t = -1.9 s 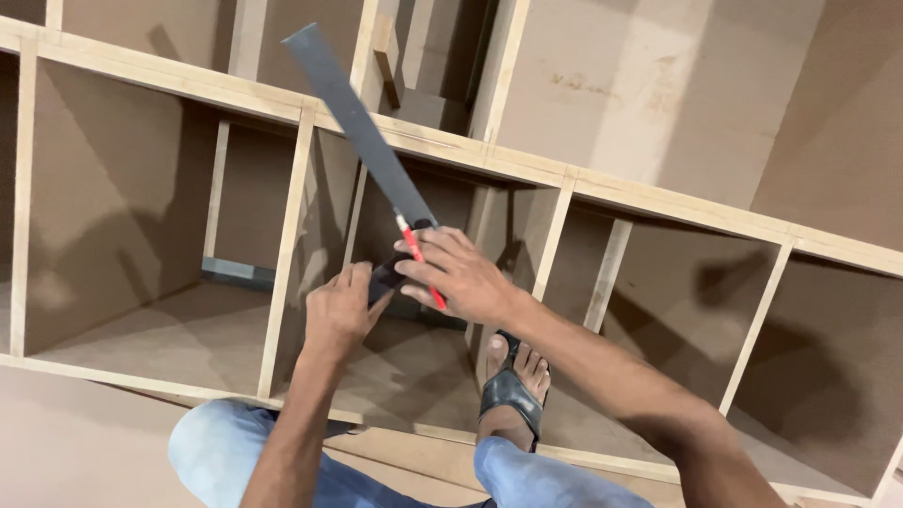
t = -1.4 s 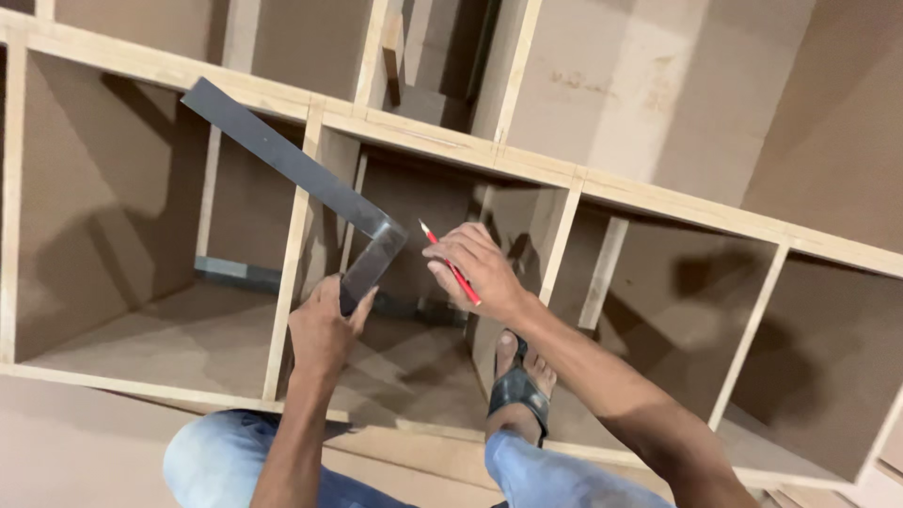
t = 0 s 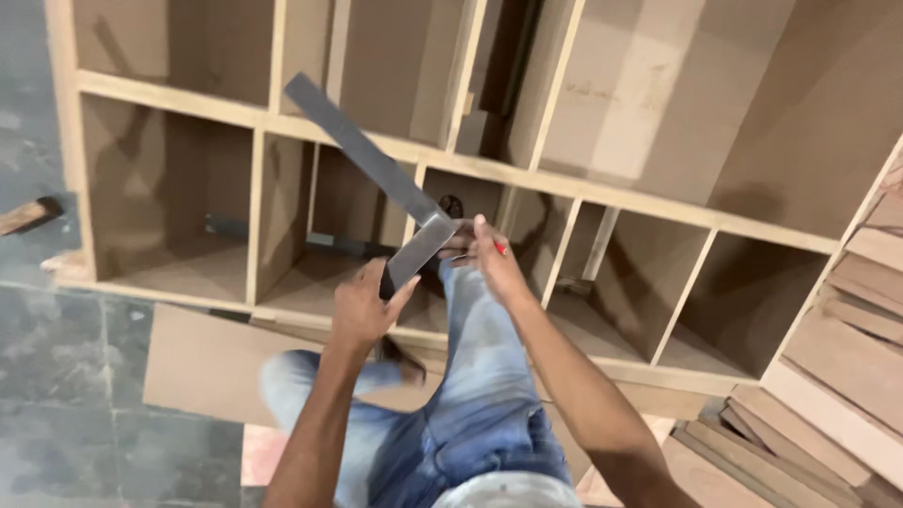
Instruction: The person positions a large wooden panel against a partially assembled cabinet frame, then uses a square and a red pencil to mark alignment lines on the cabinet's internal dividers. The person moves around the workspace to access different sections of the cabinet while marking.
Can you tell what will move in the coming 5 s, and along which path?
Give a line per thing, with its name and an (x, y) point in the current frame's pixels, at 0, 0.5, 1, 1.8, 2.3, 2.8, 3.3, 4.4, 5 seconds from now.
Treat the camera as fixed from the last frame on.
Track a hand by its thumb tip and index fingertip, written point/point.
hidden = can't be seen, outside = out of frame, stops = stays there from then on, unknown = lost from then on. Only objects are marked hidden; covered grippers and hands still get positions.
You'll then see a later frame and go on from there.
metal try square: (392, 178) (505, 127) (395, 67) stops
red pencil: (498, 246) (568, 212) (477, 176) (475, 163) stops
left hand: (416, 282)/(391, 270) (501, 226)/(473, 204) (401, 155)/(384, 138) (401, 143)/(387, 123) stops
right hand: (480, 220)/(451, 227) (564, 176)/(522, 171) (469, 164)/(467, 157) (461, 161)/(459, 154) stops

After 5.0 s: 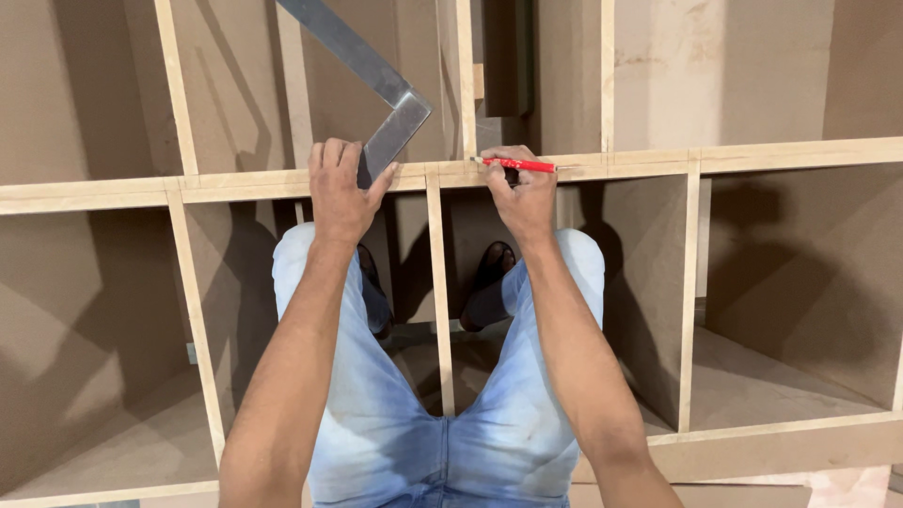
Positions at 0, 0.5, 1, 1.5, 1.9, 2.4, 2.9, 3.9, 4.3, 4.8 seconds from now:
metal try square: (358, 55) (359, 56) (361, 58) (361, 57) (375, 61) (518, 124) (508, 109) (515, 110) (495, 138) (488, 134)
red pencil: (515, 164) (517, 164) (517, 164) (516, 163) (586, 175) (578, 270) (519, 208) (439, 239) (470, 235) (465, 221)
left hand: (393, 169)/(362, 147) (393, 168)/(361, 146) (394, 170)/(362, 146) (393, 169)/(362, 147) (408, 179)/(376, 150) (546, 270)/(517, 214) (497, 255)/(482, 203) (433, 169)/(446, 186) (495, 195)/(491, 220) (495, 187)/(491, 214)
right hand: (497, 165)/(489, 155) (496, 166)/(489, 155) (497, 167)/(488, 159) (497, 163)/(490, 154) (562, 158)/(555, 139) (555, 241)/(532, 234) (505, 251)/(493, 162) (525, 233)/(536, 156) (510, 259)/(512, 178) (531, 218)/(521, 209)

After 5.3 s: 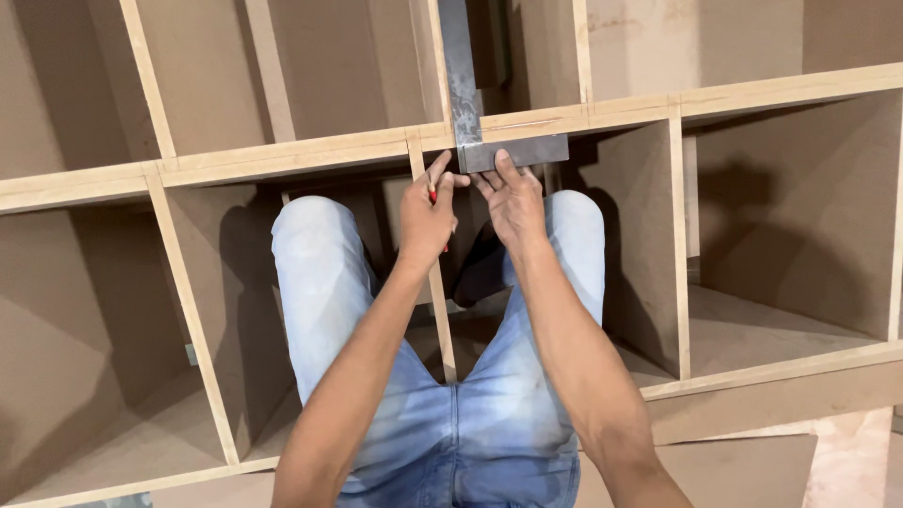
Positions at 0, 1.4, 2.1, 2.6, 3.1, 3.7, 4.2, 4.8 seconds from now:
red pencil: (436, 206) (454, 204) (454, 205) (454, 206) (455, 207) (394, 187) (394, 142) (393, 126)
left hand: (449, 179)/(447, 154) (469, 192)/(455, 147) (469, 192)/(456, 144) (469, 191)/(454, 144) (470, 190)/(455, 145) (371, 157)/(397, 166) (363, 164)/(398, 130) (412, 131)/(409, 122)

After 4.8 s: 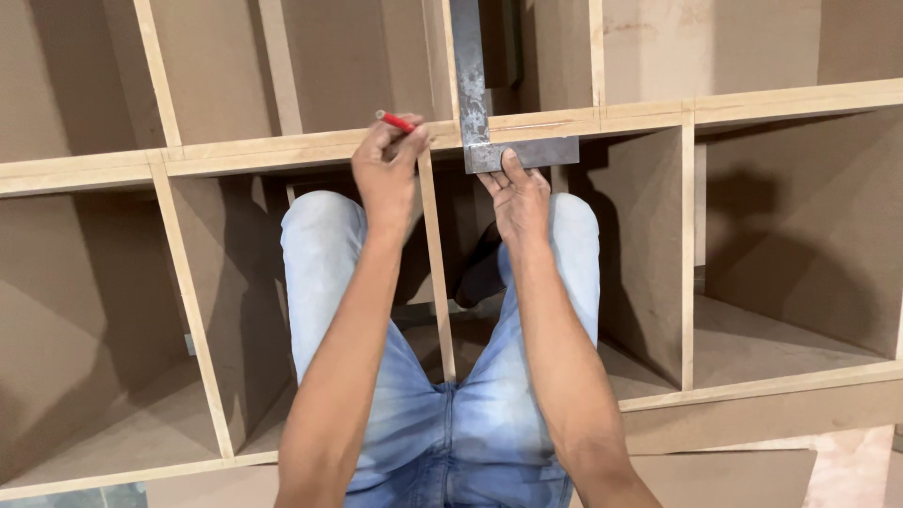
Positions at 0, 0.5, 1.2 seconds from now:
red pencil: (401, 124) (414, 125) (445, 180)
left hand: (419, 130)/(417, 120) (435, 116)/(427, 124) (463, 173)/(451, 184)

